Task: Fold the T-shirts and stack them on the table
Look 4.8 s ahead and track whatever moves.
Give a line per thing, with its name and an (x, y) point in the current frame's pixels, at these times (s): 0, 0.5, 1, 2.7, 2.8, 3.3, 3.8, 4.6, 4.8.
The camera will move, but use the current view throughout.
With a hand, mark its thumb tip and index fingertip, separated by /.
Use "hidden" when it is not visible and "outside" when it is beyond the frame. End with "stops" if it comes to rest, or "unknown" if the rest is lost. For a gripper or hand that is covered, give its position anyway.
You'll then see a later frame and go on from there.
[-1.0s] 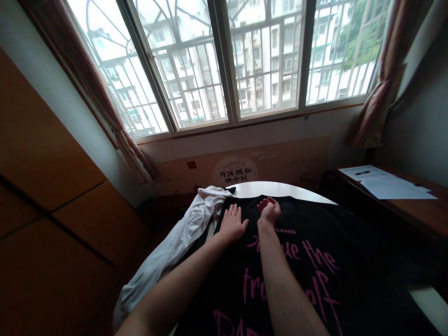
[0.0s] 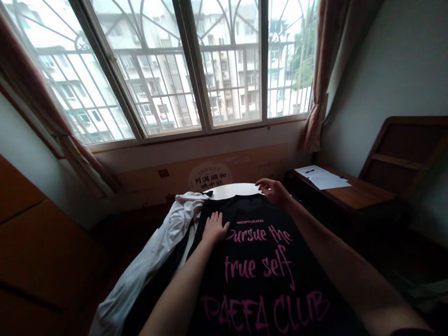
black T-shirt with pink lettering: (258, 269) (258, 269) (257, 265) (255, 260) stops
left hand: (229, 222)/(221, 213) (228, 221)/(220, 212) (227, 221)/(220, 212) (306, 221)/(292, 208) (307, 221)/(293, 207) (315, 229)/(302, 212) (314, 228)/(302, 210) (320, 234)/(305, 213) (319, 229)/(306, 212)
right hand: (260, 188)/(256, 186) (348, 235)/(344, 235) (339, 218)/(333, 214) (341, 215)/(327, 213) (343, 215)/(330, 211) (335, 206)/(325, 211) (336, 203)/(334, 205) (336, 200)/(333, 201) (334, 194)/(332, 196)

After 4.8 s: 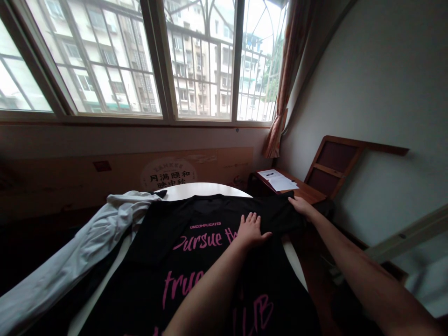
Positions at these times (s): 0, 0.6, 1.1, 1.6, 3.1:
left hand: (272, 233)/(262, 216) (238, 202)/(248, 199) (246, 209)/(244, 202) (247, 215)/(246, 203) (265, 229)/(251, 213)
right hand: (287, 198)/(285, 200) (257, 198)/(254, 201) (273, 242)/(268, 221) (278, 232)/(266, 223) (275, 245)/(269, 227)

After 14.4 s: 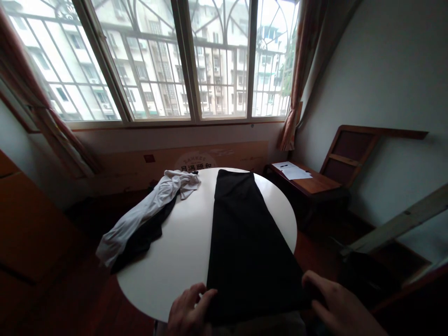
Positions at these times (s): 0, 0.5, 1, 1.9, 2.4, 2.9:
black T-shirt with pink lettering: (245, 243) (243, 243) (243, 234) (239, 222) stops
right hand: (315, 302)/(305, 296) (311, 315)/(298, 313) unknown

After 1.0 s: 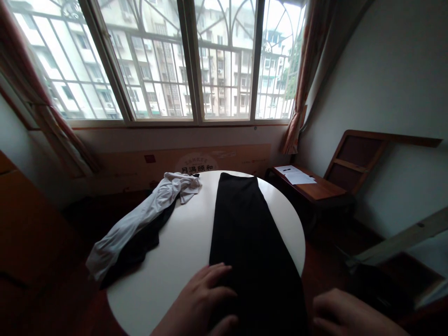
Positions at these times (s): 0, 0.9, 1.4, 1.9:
black T-shirt with pink lettering: (249, 248) (242, 229) (240, 226) (242, 225)
left hand: (229, 316)/(235, 296) (271, 273)/(280, 261) (266, 276)/(276, 262) (266, 276)/(273, 254)

